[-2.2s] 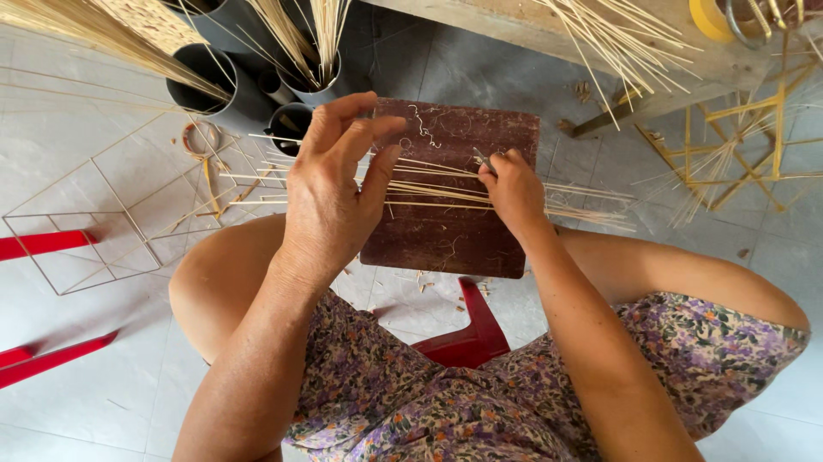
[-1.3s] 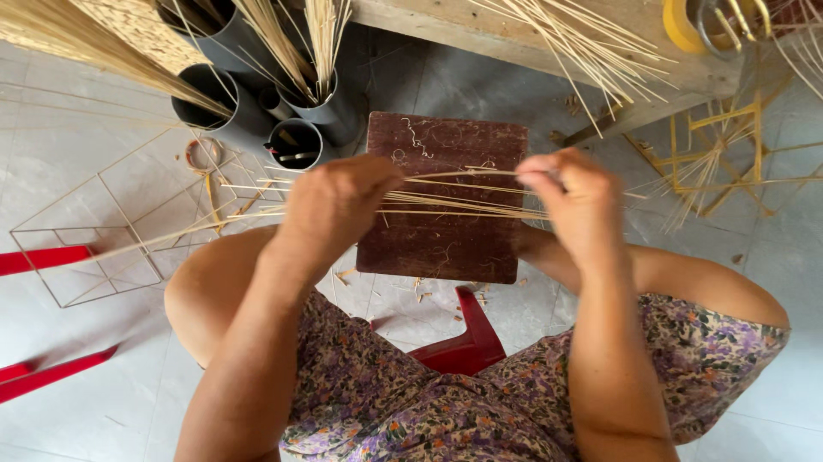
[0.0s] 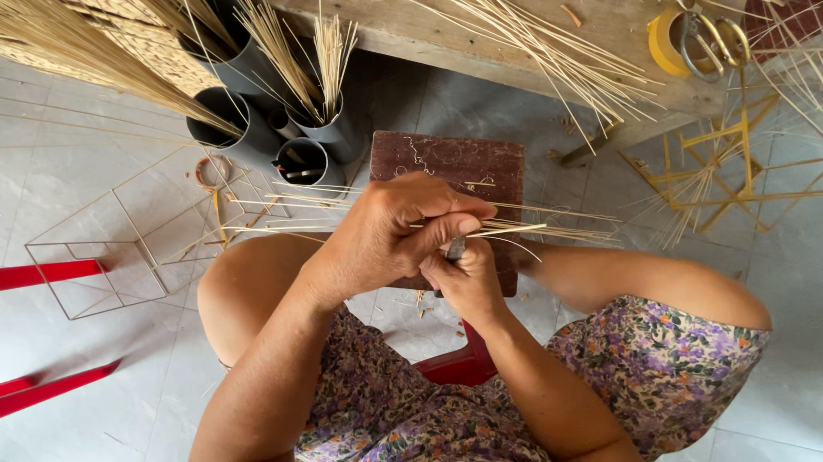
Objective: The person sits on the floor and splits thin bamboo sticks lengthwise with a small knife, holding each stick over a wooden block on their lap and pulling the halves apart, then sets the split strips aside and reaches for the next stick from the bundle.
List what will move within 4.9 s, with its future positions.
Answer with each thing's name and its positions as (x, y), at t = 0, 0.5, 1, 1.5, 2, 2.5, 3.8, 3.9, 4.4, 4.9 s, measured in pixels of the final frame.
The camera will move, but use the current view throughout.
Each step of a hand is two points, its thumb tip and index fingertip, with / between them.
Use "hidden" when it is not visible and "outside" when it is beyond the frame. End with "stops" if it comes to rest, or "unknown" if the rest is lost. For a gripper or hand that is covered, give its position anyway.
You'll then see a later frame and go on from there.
small black-handled knife: (454, 254) (454, 258) (515, 250) (426, 277) (444, 292) (457, 318) outside outside outside outside
thin bamboo stick: (405, 228) (409, 220) (418, 218) (336, 276) (380, 290) outside outside outside outside outside
left hand: (475, 232)/(487, 208) (460, 218)/(464, 203) (461, 221)/(463, 210) (310, 160)/(310, 160) (379, 264)/(390, 252) (69, 448)/(24, 400) (545, 420)/(545, 410) (543, 418)/(543, 409) (544, 420)/(553, 415) (547, 414)/(554, 413)
right hand: (418, 250)/(421, 264) (418, 247)/(414, 248) (487, 220)/(488, 216) (392, 270)/(393, 271) (413, 269)/(407, 266) (411, 302)/(413, 305) (600, 453)/(578, 375) (601, 459)/(573, 375) outside/(564, 380) outside/(561, 380)

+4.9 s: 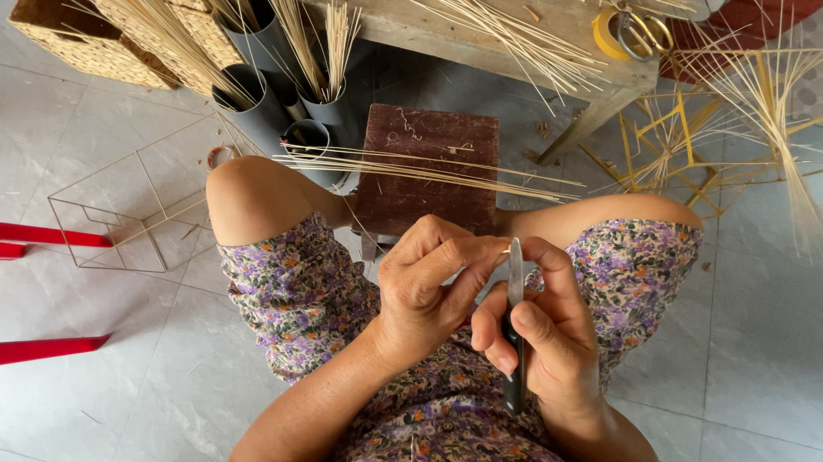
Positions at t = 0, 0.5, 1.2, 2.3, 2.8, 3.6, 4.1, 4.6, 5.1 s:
small black-handled knife: (516, 323) (507, 324) (506, 323) (511, 321) (510, 315) (519, 310) (510, 299) (487, 317) (489, 299)
thin bamboo stick: (399, 246) (399, 238) (401, 233) (398, 233) (399, 235) (402, 236) (451, 225) (415, 216) (483, 217)
left hand: (501, 262)/(503, 242) (507, 270)/(500, 236) (505, 264)/(497, 241) (499, 262)/(501, 242) (504, 267)/(506, 238) (499, 256)/(499, 240) (479, 244)/(479, 205) (487, 245)/(489, 228) (474, 230)/(495, 208)
right hand: (530, 305)/(514, 243) (520, 306)/(508, 245) (519, 305)/(507, 248) (524, 302)/(513, 247) (526, 291)/(510, 242) (532, 284)/(522, 235) (522, 275)/(513, 233) (480, 269)/(466, 241) (479, 242)/(460, 253)

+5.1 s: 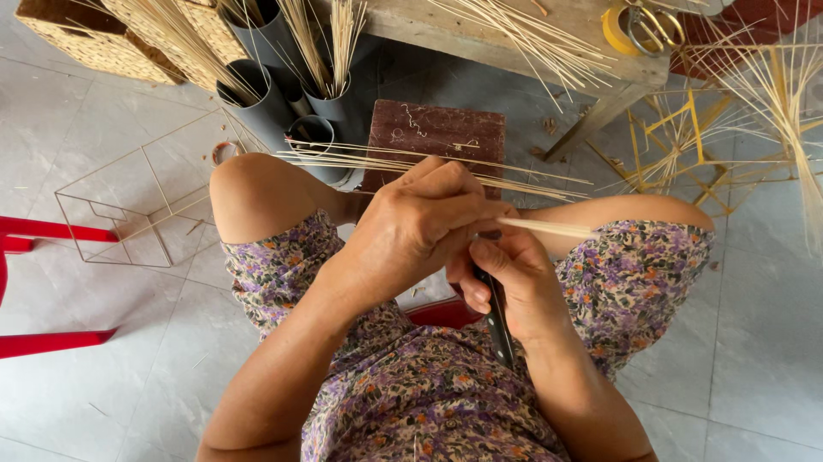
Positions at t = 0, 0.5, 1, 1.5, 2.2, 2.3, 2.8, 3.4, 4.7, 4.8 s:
small black-handled knife: (494, 298) (460, 271) (501, 257) (464, 267) (469, 275) (458, 276) (460, 281) (492, 197) (502, 190) (502, 190)
thin bamboo stick: (489, 216) (501, 135) (516, 145) (491, 112) (487, 127) (476, 120) (419, 103) (440, 159) stops
left hand: (480, 228)/(502, 206) (562, 53)/(542, 54) (494, 168)/(501, 156) (503, 101)/(497, 95) (482, 144)/(479, 141) (478, 126)/(474, 126) (399, 13)/(403, 33) (444, 150)/(442, 157) (453, 177)/(458, 176) (455, 179)/(458, 182)
right hand: (484, 240)/(465, 252) (443, 229)/(436, 206) (493, 206)/(480, 185) (449, 232)/(445, 218) (449, 233)/(443, 220) (439, 242)/(435, 228) (439, 239)/(427, 237) (475, 169)/(463, 168) (479, 168)/(472, 180) (478, 164)/(468, 176)

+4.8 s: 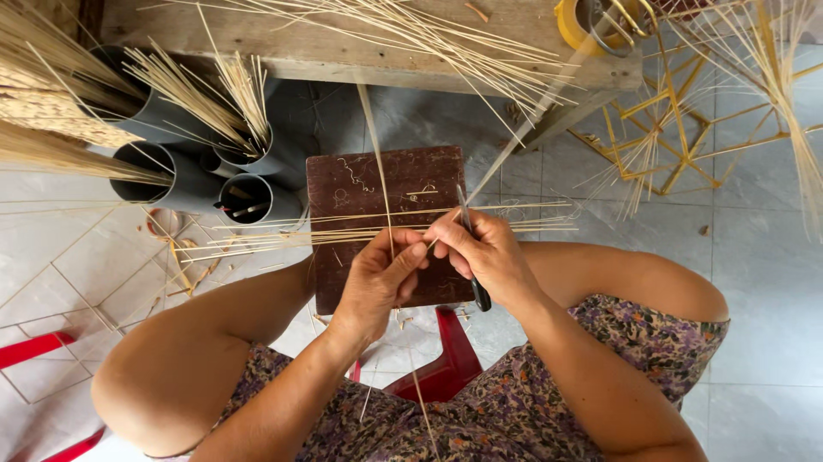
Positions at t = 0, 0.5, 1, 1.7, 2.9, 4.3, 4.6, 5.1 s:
small black-handled knife: (472, 248) (484, 250) (611, 210) (503, 253) (544, 230) (512, 253) (517, 240) (488, 268)
thin bamboo stick: (390, 228) (385, 202) (321, 204) (346, 204) (385, 214) (390, 222) (408, 215) (402, 206)
thin split bamboo strip: (478, 189) (493, 173) (501, 203) (477, 199) (510, 188) (485, 199) (492, 195) (484, 187)
left hand: (417, 246)/(421, 245) (389, 259)/(401, 263) (346, 265)/(357, 274) (368, 266)/(377, 268) (394, 269)/(403, 269) (402, 263)/(419, 258) (406, 268)/(421, 265) (402, 272)/(414, 263)
right hand: (439, 224)/(431, 235) (466, 224)/(453, 191) (629, 162)/(622, 135) (489, 215)/(471, 193) (540, 188)/(527, 163) (494, 216)/(475, 190) (505, 208)/(489, 178) (472, 235)/(449, 216)

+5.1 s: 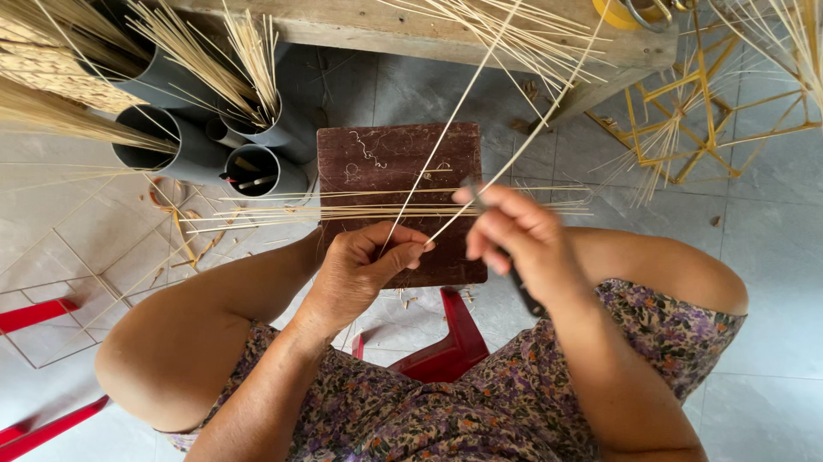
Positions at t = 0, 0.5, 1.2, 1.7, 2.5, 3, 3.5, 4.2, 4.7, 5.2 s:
small black-handled knife: (504, 250) (474, 266) (505, 245) (473, 261) (473, 256) (505, 235) (568, 208) (542, 218) (650, 199) (499, 241)
thin bamboo stick: (418, 184) (406, 188) (393, 183) (390, 180) (420, 181) (424, 178) (355, 175) (416, 167) (371, 165) (438, 171)
thin split bamboo strip: (504, 167) (509, 163) (528, 147) (531, 144) (493, 146) (504, 153) (557, 160) (536, 157) (491, 142) (518, 166)
left hand: (416, 251)/(427, 243) (414, 245)/(422, 240) (403, 249)/(411, 244) (402, 248)/(407, 245) (415, 240)/(424, 235) (412, 256)/(420, 244) (370, 200)/(388, 193) (388, 239)/(397, 233) (359, 236)/(373, 234) (393, 248)/(404, 257)
right hand: (489, 216)/(466, 195) (457, 243)/(436, 221) (487, 211)/(467, 188) (454, 236)/(435, 209) (452, 225)/(434, 204) (491, 202)/(475, 178) (572, 166)/(568, 138) (542, 176)/(534, 151) (680, 151)/(682, 121) (485, 207)/(468, 182)

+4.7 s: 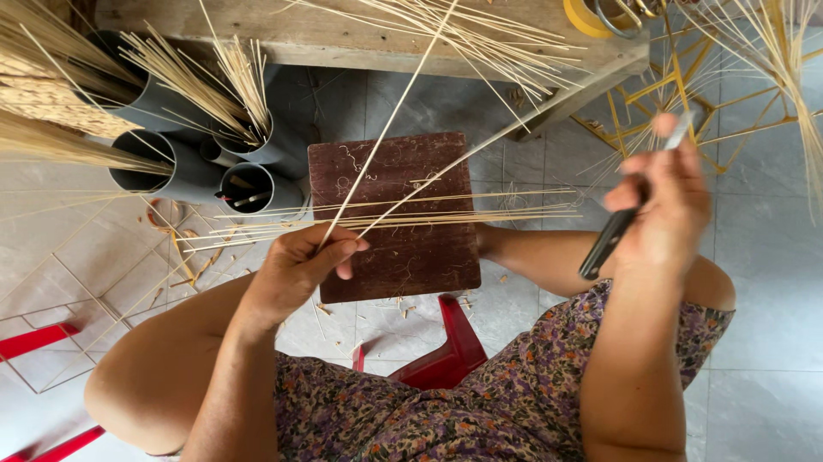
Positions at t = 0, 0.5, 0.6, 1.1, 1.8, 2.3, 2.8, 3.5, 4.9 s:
small black-handled knife: (633, 199) (488, 246) (521, 235) (544, 229) (465, 261) (469, 262) (461, 262) (485, 255) (381, 148)
thin bamboo stick: (360, 177) (426, 180) (432, 180) (408, 176) (427, 180) (412, 187) (412, 190) (418, 191) (167, 218)
thin split bamboo strip: (476, 150) (502, 172) (505, 177) (458, 142) (507, 142) (516, 142) (489, 152) (501, 159) hidden
left hand: (351, 247)/(365, 245) (384, 257)/(396, 266) (378, 263)/(388, 272) (376, 240)/(389, 246) (403, 251)/(409, 251) (403, 246)/(408, 245) (404, 251)/(411, 253) (405, 251)/(413, 251) (203, 238)/(249, 221)
right hand: (657, 151)/(658, 123) (473, 213)/(456, 190) (512, 194)/(499, 171) (535, 197)/(524, 178) (449, 232)/(432, 211) (451, 231)/(436, 202) (441, 235)/(425, 215) (461, 226)/(445, 199) (373, 91)/(353, 90)

